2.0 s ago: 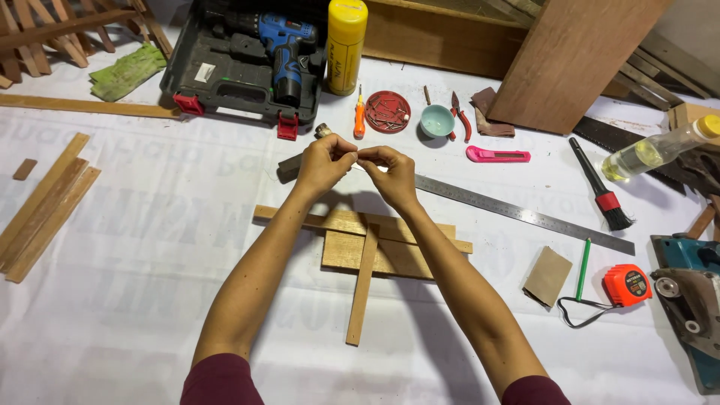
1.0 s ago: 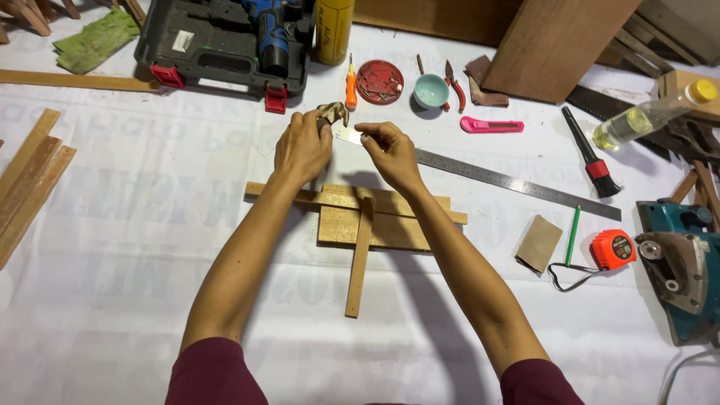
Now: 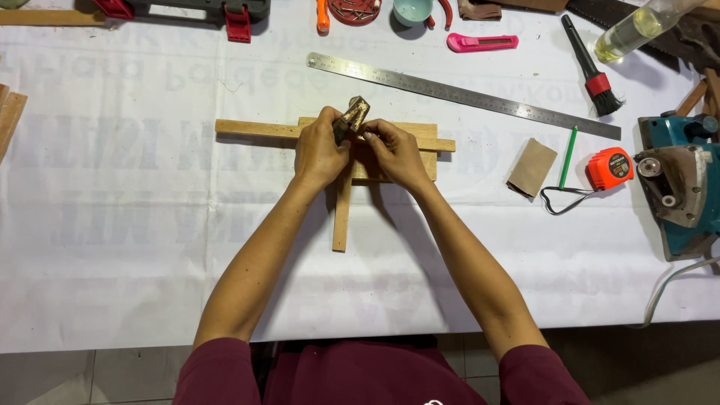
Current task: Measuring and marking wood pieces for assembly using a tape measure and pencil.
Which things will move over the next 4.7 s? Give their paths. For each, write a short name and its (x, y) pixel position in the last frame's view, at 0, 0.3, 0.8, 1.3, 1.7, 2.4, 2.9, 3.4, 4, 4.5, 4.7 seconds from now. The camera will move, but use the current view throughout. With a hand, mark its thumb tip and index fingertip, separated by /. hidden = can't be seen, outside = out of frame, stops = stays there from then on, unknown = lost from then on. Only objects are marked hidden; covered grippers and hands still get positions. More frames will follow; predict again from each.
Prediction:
claw hammer: (352, 116) (356, 121) (358, 123) (358, 127) (357, 130) (347, 128) (339, 128) (350, 126) stops
left hand: (347, 143)/(339, 125) (343, 155)/(340, 129) (345, 153)/(342, 130) (344, 151)/(342, 133) (353, 150)/(343, 133) (352, 144)/(337, 137) (346, 144)/(329, 136) (354, 146)/(339, 135) stops

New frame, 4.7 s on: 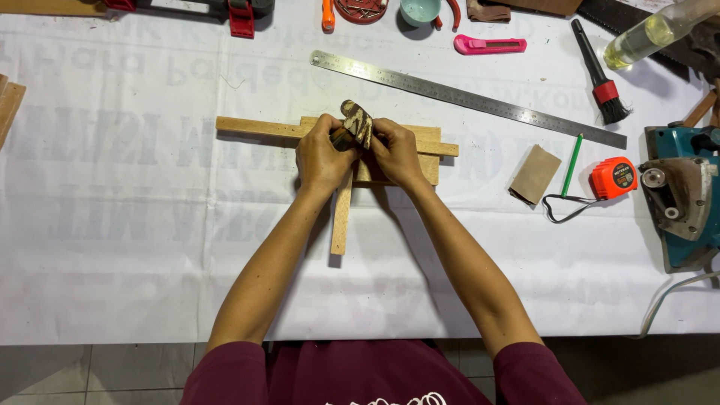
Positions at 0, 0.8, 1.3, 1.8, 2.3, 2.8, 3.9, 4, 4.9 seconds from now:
claw hammer: (354, 125) (356, 123) (355, 123) (356, 122) (355, 122) (353, 125) (333, 120) (334, 117) (351, 114)
left hand: (359, 148)/(341, 132) (357, 146)/(342, 132) (357, 146)/(341, 132) (356, 145)/(342, 131) (353, 147)/(342, 130) (352, 146)/(340, 131) (342, 139)/(327, 129) (340, 134)/(324, 117) (352, 135)/(341, 109)
right hand: (368, 135)/(362, 127) (359, 135)/(358, 129) (358, 136)/(358, 131) (357, 135)/(360, 132) (363, 136)/(359, 132) (358, 137)/(356, 131) stops

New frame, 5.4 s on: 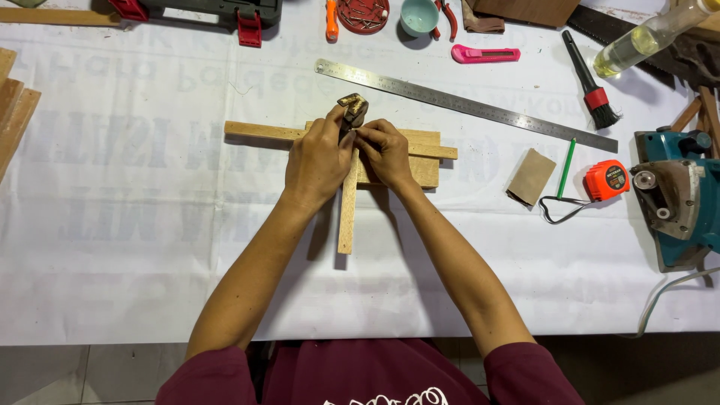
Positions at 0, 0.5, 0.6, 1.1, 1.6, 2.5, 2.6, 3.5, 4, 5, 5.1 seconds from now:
claw hammer: (351, 111) (354, 113) (353, 115) (351, 112) (350, 109) (353, 117) (350, 115) (333, 116) (347, 113) (356, 110) (351, 104)
left hand: (354, 136)/(342, 110) (353, 136)/(342, 111) (352, 136)/(342, 110) (351, 135)/(340, 109) (351, 134)/(340, 109) (352, 140)/(343, 115) (350, 139)/(340, 117) (342, 143)/(335, 128) (347, 136)/(337, 115) (352, 134)/(345, 108) (350, 132)/(342, 105)

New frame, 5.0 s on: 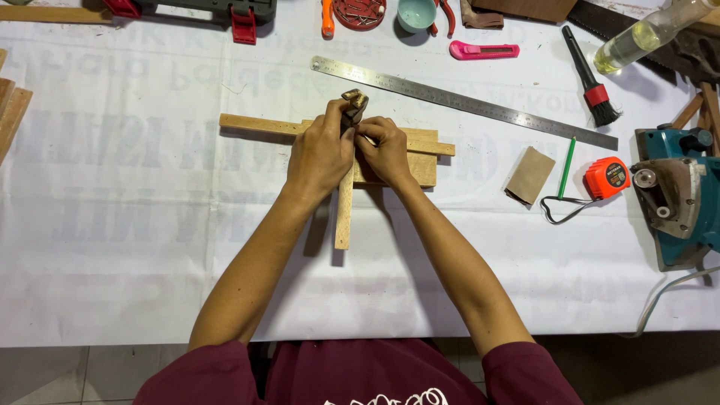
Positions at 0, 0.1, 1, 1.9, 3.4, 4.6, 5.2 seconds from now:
claw hammer: (353, 107) (349, 101) (350, 115) (334, 112) (330, 130) (349, 107) (352, 92)
left hand: (349, 131)/(342, 106) (348, 129)/(339, 102) (350, 133)/(341, 108) (341, 138)/(330, 123) (353, 163)/(338, 149) (346, 134)/(339, 97) (352, 129)/(344, 98)

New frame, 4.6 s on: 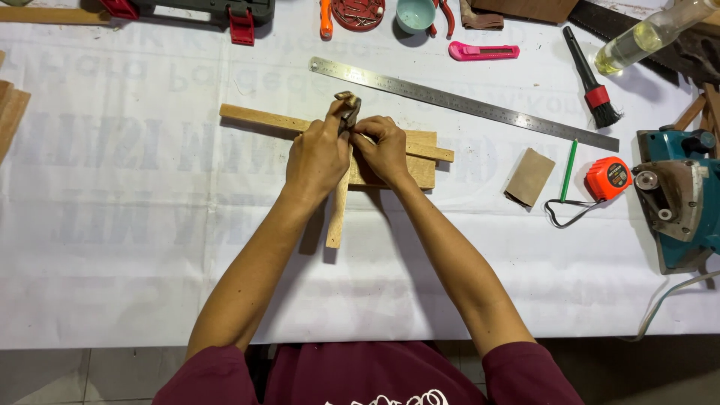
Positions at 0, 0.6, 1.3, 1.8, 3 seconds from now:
claw hammer: (348, 109) (350, 95) (345, 110) (329, 127) (304, 141)
left hand: (345, 136)/(337, 100) (350, 131)/(342, 100) (345, 135)/(335, 111) (353, 171)/(330, 146) (320, 166)/(312, 151)
right hand: (353, 136)/(354, 131) (356, 135)/(353, 132) (353, 138)/(355, 133) (358, 146)/(354, 116) (359, 145)/(354, 115)

